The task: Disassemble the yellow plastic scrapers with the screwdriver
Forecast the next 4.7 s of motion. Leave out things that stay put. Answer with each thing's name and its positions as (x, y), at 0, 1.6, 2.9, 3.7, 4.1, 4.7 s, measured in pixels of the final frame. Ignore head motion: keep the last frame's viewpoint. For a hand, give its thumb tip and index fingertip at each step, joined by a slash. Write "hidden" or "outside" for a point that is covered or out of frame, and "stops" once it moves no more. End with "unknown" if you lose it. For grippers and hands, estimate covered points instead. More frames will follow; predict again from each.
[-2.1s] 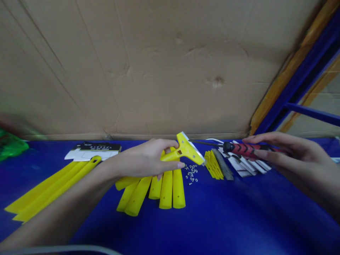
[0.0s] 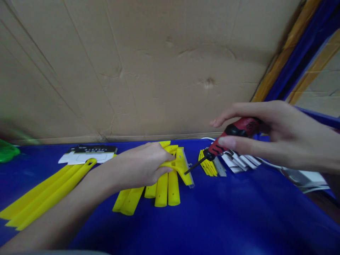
red and black screwdriver: (223, 143) (220, 148) (224, 137) (225, 136) (220, 143) (232, 130)
metal scraper blade: (189, 169) (190, 171) (191, 169) (190, 169) (192, 171) (195, 175)
right hand: (220, 141)/(224, 135) (225, 142)/(211, 134) (222, 142)/(216, 130) (219, 146)/(212, 124) (221, 146)/(216, 136) (225, 120)/(232, 123)

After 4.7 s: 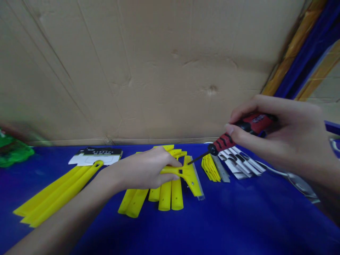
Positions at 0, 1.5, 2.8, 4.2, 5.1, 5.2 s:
yellow scraper handle: (168, 170) (168, 168) (168, 172) (156, 165) (158, 161) (158, 160)
yellow scraper clamp plate: (192, 177) (192, 174) (192, 181) (187, 185) stops
metal scraper blade: (199, 179) (198, 176) (199, 183) (193, 189) stops
left hand: (176, 176)/(182, 169) (176, 173)/(181, 166) (181, 181)/(169, 170) (174, 162)/(174, 169) (181, 164)/(180, 168) (181, 164)/(180, 168)
right hand: (228, 127)/(234, 130) (232, 123)/(237, 127) (227, 124)/(236, 129) (232, 119)/(238, 127) (228, 141)/(223, 135) (230, 142)/(221, 131)

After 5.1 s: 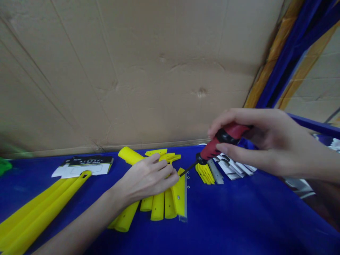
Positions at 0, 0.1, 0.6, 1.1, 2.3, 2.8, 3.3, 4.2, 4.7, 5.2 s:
red and black screwdriver: (217, 144) (218, 143) (217, 140) (212, 146) (218, 152) (217, 155) (218, 149) (220, 139) (231, 144) (229, 157)
yellow scraper handle: (149, 169) (149, 168) (151, 167) (152, 168) (151, 169) (152, 170) (151, 170) (149, 171) (160, 178) (163, 175)
yellow scraper clamp plate: (180, 193) (180, 192) (182, 192) (183, 195) (182, 194) (184, 196) (183, 195) (183, 190) (183, 177) (183, 177)
metal scraper blade: (186, 196) (186, 196) (188, 195) (189, 197) (189, 196) (190, 198) (190, 198) (190, 192) (190, 177) (189, 177)
left hand: (173, 170)/(172, 174) (173, 170)/(173, 174) (175, 169)/(174, 174) (175, 172)/(174, 177) (174, 170)/(174, 176) (176, 173)/(174, 178) (176, 172)/(174, 178) (170, 176)/(168, 180) (182, 181)/(167, 183) (180, 175)/(166, 183)
right hand: (216, 147)/(211, 140) (218, 148)/(208, 137) (217, 142)/(207, 125) (213, 150)/(205, 137) (214, 143)/(209, 138) (216, 148)/(210, 141) unknown

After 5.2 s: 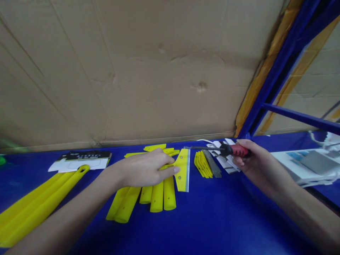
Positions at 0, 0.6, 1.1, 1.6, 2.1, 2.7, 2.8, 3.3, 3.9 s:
red and black screwdriver: (227, 149) (223, 155) (223, 155) (226, 145) (205, 181) (206, 194) stops
yellow scraper handle: (162, 169) (160, 170) (160, 171) (160, 169) (156, 162) (158, 165) (159, 165) (163, 167) (160, 165)
yellow scraper clamp plate: (182, 170) (180, 174) (180, 175) (179, 172) (175, 162) (181, 167) (182, 166) (188, 166) (183, 168)
metal scraper blade: (188, 170) (187, 174) (186, 175) (185, 172) (180, 162) (187, 166) (189, 166) (194, 166) (196, 163)
left hand: (179, 168)/(165, 177) (178, 170)/(164, 179) (178, 171)/(162, 180) (176, 170)/(162, 178) (174, 160)/(158, 169) (177, 165)/(163, 174) (178, 165)/(165, 175) (182, 168)/(171, 173) (179, 168)/(168, 175)
right hand: (235, 141)/(238, 146) (232, 142)/(238, 145) (231, 142)/(237, 145) (234, 140)/(235, 144) (203, 186)/(198, 181) (187, 161)/(190, 162) (181, 162)/(186, 161) (185, 166)/(193, 166) (193, 157)/(198, 162)

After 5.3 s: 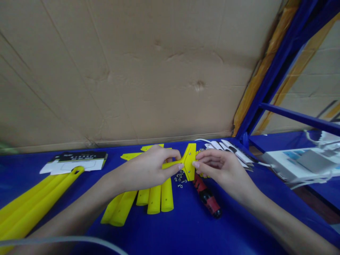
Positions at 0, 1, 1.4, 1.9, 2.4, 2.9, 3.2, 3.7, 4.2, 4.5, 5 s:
yellow scraper handle: (165, 166) (160, 169) (160, 169) (157, 170) (157, 170) (156, 171) (153, 169) (138, 171) (114, 188) (116, 196) (112, 205)
yellow scraper clamp plate: (190, 162) (187, 170) (187, 170) (195, 162) (198, 155) (199, 157) (198, 160) (204, 155) (179, 158) (161, 158) (159, 162)
left hand: (183, 165)/(175, 170) (182, 172)/(170, 180) (181, 172)/(169, 181) (178, 174)/(172, 176) (179, 176)/(171, 180) (179, 176)/(170, 181) (177, 174)/(166, 179) (170, 163)/(170, 152) (140, 150)/(151, 142) (135, 158)/(139, 148) (140, 193)/(138, 166)
right hand: (189, 166)/(193, 160) (185, 174)/(192, 169) (186, 173)/(191, 168) (195, 162)/(195, 156) (198, 154)/(200, 157) (195, 162)/(197, 171) (197, 163)/(205, 181) (201, 159)/(208, 174) (175, 163)/(182, 172) (159, 161)/(170, 175) (151, 159)/(160, 169)

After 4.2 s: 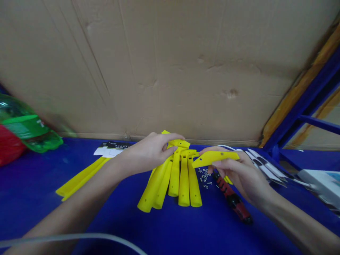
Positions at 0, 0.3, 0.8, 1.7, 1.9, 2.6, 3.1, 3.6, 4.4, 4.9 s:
yellow scraper handle: (158, 174) (152, 182) (149, 188) (174, 163) stops
yellow scraper clamp plate: (216, 157) (196, 155) (194, 159) (227, 156) (240, 157) (232, 163) (230, 164) (227, 166) (226, 166) (230, 166)
left hand: (176, 146)/(183, 141) (167, 153)/(168, 145) (173, 184)/(167, 160) (188, 153)/(188, 153) (211, 167)/(211, 163) (217, 175)/(220, 174) (216, 169)/(217, 168) (213, 170)/(217, 171) (214, 171)/(217, 171) (212, 165)/(217, 167)
right hand: (211, 161)/(218, 170) (194, 158)/(205, 171) (188, 155)/(194, 165) (222, 155)/(225, 145) (236, 160)/(235, 152) (230, 165)/(223, 156) (232, 163)/(224, 158) (229, 165)/(226, 170) (231, 168)/(223, 167) (232, 165)/(227, 168)

